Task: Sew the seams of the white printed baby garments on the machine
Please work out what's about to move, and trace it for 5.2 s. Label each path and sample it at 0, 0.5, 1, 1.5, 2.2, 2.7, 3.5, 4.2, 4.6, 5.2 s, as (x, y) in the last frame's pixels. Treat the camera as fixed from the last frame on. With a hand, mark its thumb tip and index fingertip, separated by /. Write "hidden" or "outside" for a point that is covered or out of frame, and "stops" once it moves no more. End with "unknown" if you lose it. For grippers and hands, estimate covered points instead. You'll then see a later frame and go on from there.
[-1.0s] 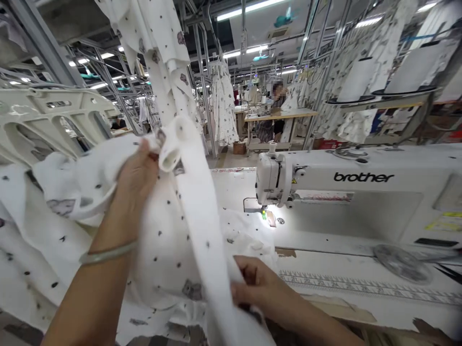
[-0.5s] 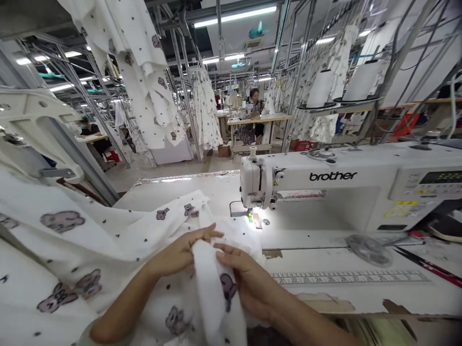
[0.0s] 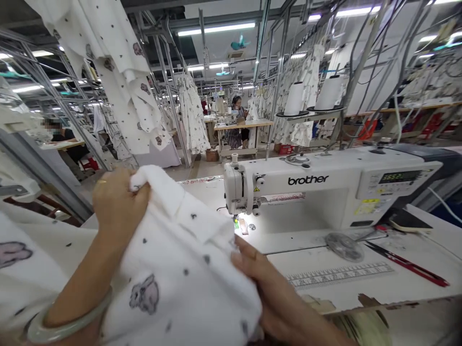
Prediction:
white printed baby garment: (162, 269) (176, 261) (177, 240) (183, 232) (184, 237) (185, 237) (186, 237) (190, 234) (191, 233) (195, 233)
left hand: (149, 187)/(143, 184) (220, 222)/(226, 218) (233, 220)/(229, 225) (232, 233)/(230, 239) (234, 230)/(231, 237) (228, 231)/(227, 234) (228, 224)/(230, 227) (233, 239)/(246, 231) (240, 278)/(246, 254) (237, 260)/(247, 256)

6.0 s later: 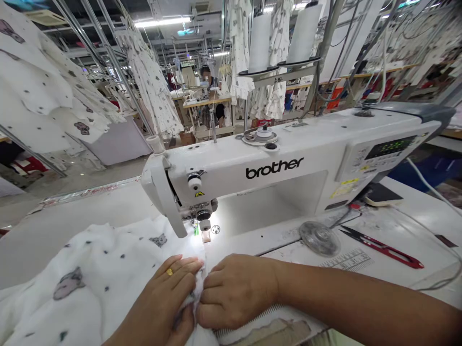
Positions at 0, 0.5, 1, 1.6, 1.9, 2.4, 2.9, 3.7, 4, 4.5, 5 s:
white printed baby garment: (105, 277) (99, 277) (105, 278) (105, 272) (104, 269) (110, 269) (110, 266) (110, 266) (107, 269) (112, 267) (113, 266)
left hand: (184, 301)/(203, 283) (186, 268)/(197, 260) (187, 285)/(194, 259) (187, 250)/(183, 247) (179, 241)/(183, 245) (183, 245)/(182, 253) (181, 266)/(196, 262) (188, 267)/(197, 272) (188, 254)/(198, 256) (192, 246)/(193, 256) (191, 264)/(204, 251)
right hand: (204, 306)/(211, 309) (204, 278)/(209, 280) (206, 267)/(210, 270) (201, 260)/(204, 258) (201, 260)/(195, 252) (206, 274)/(200, 271) (205, 274)/(206, 276) (209, 277)/(214, 278) (203, 275)/(209, 270) (204, 274)/(210, 273) (206, 255)/(202, 248)

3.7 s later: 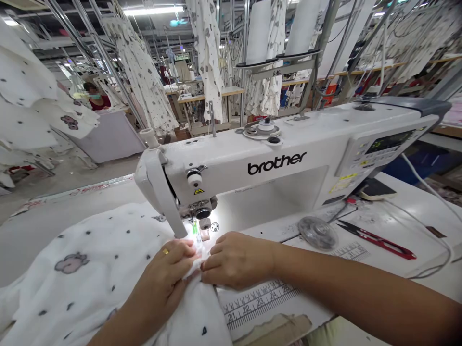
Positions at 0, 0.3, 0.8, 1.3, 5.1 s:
white printed baby garment: (105, 269) (101, 272) (107, 269) (107, 268) outside
left hand: (188, 266)/(197, 270) (188, 253)/(198, 254) (191, 245)/(193, 255) (191, 263)/(204, 250) unknown
right hand: (210, 275)/(215, 276) (203, 273)/(209, 268) (204, 273)/(210, 271) (206, 253)/(202, 246) outside

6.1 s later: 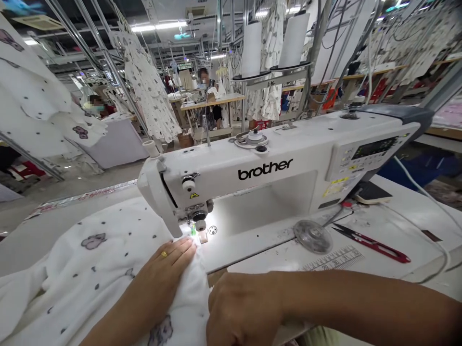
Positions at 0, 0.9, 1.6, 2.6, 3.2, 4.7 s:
left hand: (173, 264)/(196, 247) (163, 259)/(174, 247) (173, 244)/(192, 239) (171, 260)/(193, 246) (173, 236)/(184, 239) (197, 263)/(190, 257)
right hand: outside (209, 343)/(219, 339) (206, 299)/(216, 303) (202, 285)/(213, 289) (204, 256)/(208, 265) (211, 267)/(204, 270)

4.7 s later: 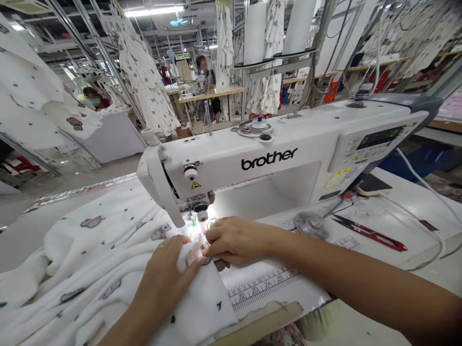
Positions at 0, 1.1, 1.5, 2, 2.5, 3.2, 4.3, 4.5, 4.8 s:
white printed baby garment: (105, 267) (97, 270) (98, 259) (105, 256) (94, 259) (89, 262) (93, 253) stops
left hand: (199, 253)/(191, 248) (176, 263)/(202, 246) (177, 242)/(197, 234) (191, 247)/(200, 242) (170, 253)/(187, 239) (169, 241)/(175, 234) (187, 247)/(199, 245) (187, 246)/(198, 244) (185, 245)/(197, 240)
right hand: (213, 257)/(206, 260) (206, 254)/(201, 247) (205, 250)/(202, 235) (210, 261)/(208, 258) (210, 273)/(205, 265) (211, 293)/(201, 276) (210, 287)/(207, 269) (210, 283)/(207, 266) (208, 277)/(209, 260)

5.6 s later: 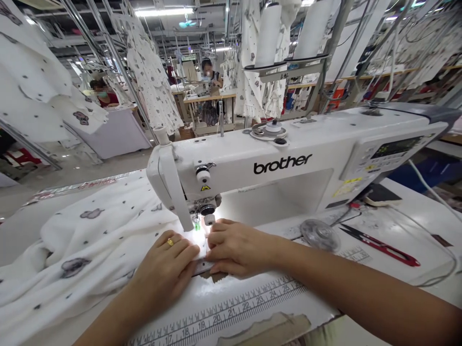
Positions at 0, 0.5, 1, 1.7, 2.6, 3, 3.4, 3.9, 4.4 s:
white printed baby garment: (95, 255) (99, 251) (95, 251) (94, 252) (91, 252) (87, 254) (85, 254) (91, 250) (87, 249)
left hand: (194, 254)/(199, 259) (200, 259)/(204, 262) (196, 257)/(204, 254) (195, 263)/(208, 254) (191, 259)/(203, 250) (195, 257)/(206, 244) (194, 250)/(203, 237) (193, 250)/(198, 233) (194, 248)/(197, 229)
right hand: (211, 275)/(210, 264) (214, 273)/(216, 266) (214, 272)/(215, 267) (210, 250)/(201, 241) (209, 254)/(200, 237) (208, 257)/(202, 244) (206, 257)/(197, 240) (206, 259)/(201, 235) (207, 254)/(204, 233)

